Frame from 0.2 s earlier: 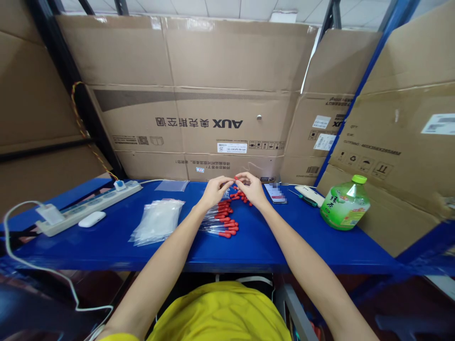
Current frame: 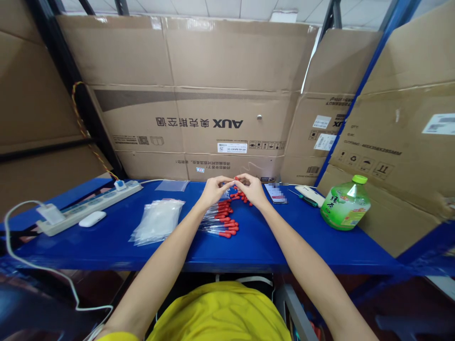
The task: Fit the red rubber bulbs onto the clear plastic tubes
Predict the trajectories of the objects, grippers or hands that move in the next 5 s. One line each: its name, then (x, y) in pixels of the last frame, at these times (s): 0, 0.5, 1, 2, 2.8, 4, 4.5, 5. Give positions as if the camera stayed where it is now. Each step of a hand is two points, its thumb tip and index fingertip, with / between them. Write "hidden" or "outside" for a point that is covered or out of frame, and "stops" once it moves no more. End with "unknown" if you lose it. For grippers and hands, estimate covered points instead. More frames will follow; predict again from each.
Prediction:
red rubber bulb: (237, 180) (237, 178) (228, 182) (226, 182) (227, 183) (232, 184) stops
clear plastic tube: (231, 181) (229, 178) (223, 181) stops
left hand: (235, 183)/(234, 182) (211, 166)/(224, 177) (203, 170)/(209, 181) (204, 170)/(209, 182) (204, 170)/(209, 182) (206, 167)/(211, 180) (213, 169)/(209, 181) (216, 170)/(212, 181)

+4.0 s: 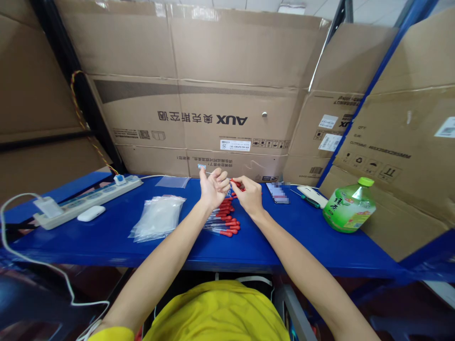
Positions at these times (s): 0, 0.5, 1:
left hand: (209, 164)/(214, 178) (215, 166)/(212, 178) (219, 167)/(214, 179)

